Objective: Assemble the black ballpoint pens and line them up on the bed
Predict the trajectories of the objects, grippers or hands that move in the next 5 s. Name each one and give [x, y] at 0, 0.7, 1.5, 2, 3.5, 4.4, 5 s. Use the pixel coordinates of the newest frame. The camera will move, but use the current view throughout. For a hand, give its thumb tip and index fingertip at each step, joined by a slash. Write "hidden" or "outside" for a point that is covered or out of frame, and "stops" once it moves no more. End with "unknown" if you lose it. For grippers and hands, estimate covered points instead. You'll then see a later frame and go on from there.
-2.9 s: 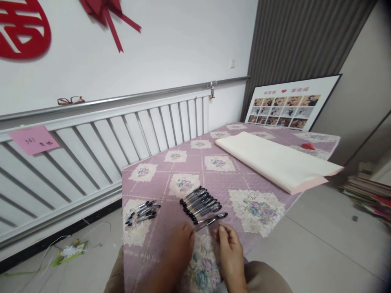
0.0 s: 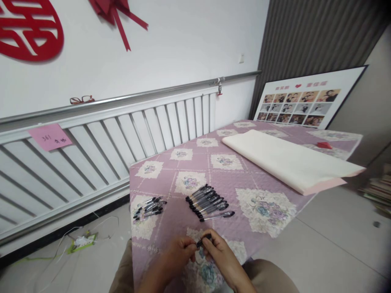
black ballpoint pen: [197, 245] [193, 244] [178, 247] [175, 245] [171, 248] [170, 237] [168, 237]
left hand: [193, 247]/[196, 257] [189, 248]/[192, 256] [178, 251]/[179, 251] [172, 248]/[173, 248] [172, 248]/[172, 251] [165, 241]/[173, 235] [164, 241]/[171, 236]
right hand: [202, 236]/[201, 240] [201, 238]/[200, 240] [181, 249]/[182, 259] [181, 248]/[179, 245] [172, 244]/[177, 255] [193, 238]/[191, 235] [172, 231]/[176, 245]

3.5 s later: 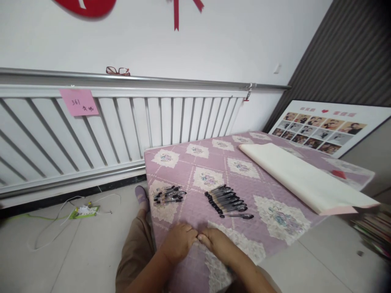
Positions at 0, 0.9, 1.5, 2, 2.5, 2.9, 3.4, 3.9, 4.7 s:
black ballpoint pen: [196, 237] [195, 227] [194, 227] [195, 229] [195, 229] [194, 229] [194, 228] [185, 230] [179, 231]
left hand: [197, 237]/[194, 240] [190, 230]/[197, 226] [189, 229]/[196, 226] [191, 229]/[194, 229] [191, 229]/[194, 230] [191, 228]/[194, 229] [190, 228]/[195, 227] [195, 234]/[198, 230] [192, 232]/[191, 232]
right hand: [199, 234]/[202, 245] [217, 233]/[213, 230] [200, 222]/[202, 236] [200, 230]/[199, 228] [200, 229]/[200, 231] [200, 228]/[201, 233] [202, 229]/[202, 230] [201, 234]/[198, 234] [216, 226]/[212, 224]

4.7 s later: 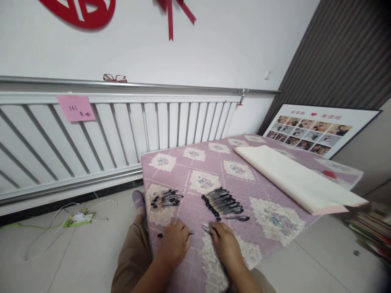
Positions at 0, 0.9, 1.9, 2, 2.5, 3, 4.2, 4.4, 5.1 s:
black ballpoint pen: [176, 235] [175, 232] [173, 214] [171, 211] stops
black ballpoint pen: [233, 218] [233, 218] [233, 218] [233, 218] [233, 218] [235, 221] [201, 228] [201, 231] [192, 225]
black pen cap: [207, 230] [190, 224] hidden hidden hidden hidden hidden hidden hidden
black pen cap: hidden hidden hidden hidden hidden hidden [212, 225] [211, 226] [199, 226]
left hand: [189, 235]/[188, 236] [186, 230]/[190, 221] [187, 214]/[186, 212] [185, 209]/[184, 208] [202, 213]/[203, 213] [224, 225]/[224, 227] [196, 233]/[201, 229] [197, 233]/[200, 233] [190, 227]/[195, 223]
right hand: [213, 229]/[209, 226] [206, 225]/[201, 222] [208, 230]/[204, 230] [208, 230]/[204, 230] [222, 224]/[218, 228] [234, 226]/[227, 233] [204, 224]/[201, 227] [205, 223]/[204, 229] [203, 229]/[200, 219]

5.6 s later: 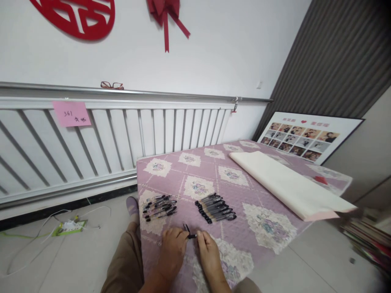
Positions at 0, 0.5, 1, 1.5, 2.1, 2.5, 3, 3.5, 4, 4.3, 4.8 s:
black ballpoint pen: [190, 237] [190, 237] [189, 237] [189, 237] [189, 236] [188, 236] [188, 236] [188, 235] [183, 232] [182, 228] [176, 232]
left hand: [185, 237]/[190, 235] [185, 237]/[190, 237] [184, 237]/[190, 236] [184, 237]/[189, 237] [184, 237]/[189, 236] [183, 237]/[189, 237] [183, 237]/[188, 237] [183, 236]/[188, 236] [179, 234]/[185, 229] [177, 233]/[182, 225] [189, 232]/[188, 219]
right hand: [198, 231]/[198, 243] [196, 233]/[196, 243] [197, 231]/[197, 238] [196, 232]/[195, 233] [195, 233]/[195, 237] [195, 233]/[194, 235] [194, 231]/[196, 239] [197, 231]/[196, 234] [195, 234]/[194, 232] [189, 235]/[187, 232] [195, 232]/[193, 231]

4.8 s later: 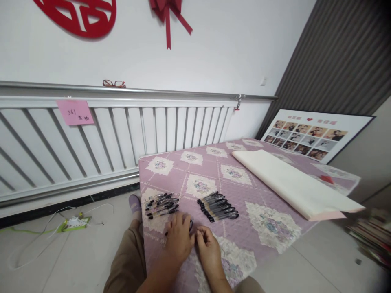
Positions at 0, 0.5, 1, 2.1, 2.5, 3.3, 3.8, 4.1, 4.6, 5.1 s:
black ballpoint pen: [178, 230] [172, 219] [164, 207] [167, 212] [167, 212] [167, 212] [167, 212] [167, 212] hidden hidden
black ballpoint pen: [224, 217] [224, 217] [224, 217] [227, 219] [207, 216] [197, 233] [200, 235] [197, 237] [186, 236] [187, 240]
black pen cap: hidden hidden hidden hidden hidden [208, 229] [208, 229] [210, 231] [198, 233] [192, 233]
left hand: [191, 230]/[190, 217] [185, 218]/[186, 219] [173, 211]/[178, 206] [212, 219]/[212, 219] [192, 223]/[193, 227] [193, 236]/[198, 236] [196, 238]/[199, 244] [194, 238]/[194, 250] [182, 240]/[187, 241] [182, 243]/[188, 240]
right hand: [198, 230]/[195, 230] [197, 230]/[195, 230] [196, 230]/[193, 231] [219, 229]/[210, 238] [213, 226]/[211, 226] [203, 229]/[202, 227] [203, 228]/[201, 231] [208, 228]/[206, 228] [195, 231]/[196, 228] [194, 233]/[195, 245]

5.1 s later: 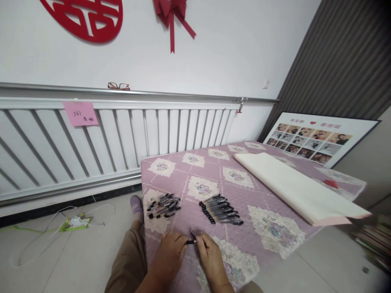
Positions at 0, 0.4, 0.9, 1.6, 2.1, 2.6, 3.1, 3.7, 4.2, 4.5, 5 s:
black ballpoint pen: [189, 243] [189, 242] [189, 242] [189, 242] [188, 241] [188, 240] [189, 242] [189, 242] [188, 241] [187, 239] [179, 243]
right hand: [197, 236]/[197, 247] [194, 237]/[195, 248] [195, 238]/[194, 244] [195, 240]/[194, 241] [195, 241]/[194, 243] [196, 240]/[196, 245] [196, 240]/[196, 245] [195, 239]/[195, 248] [196, 240]/[194, 238] [205, 235]/[203, 235] [196, 242]/[194, 243]

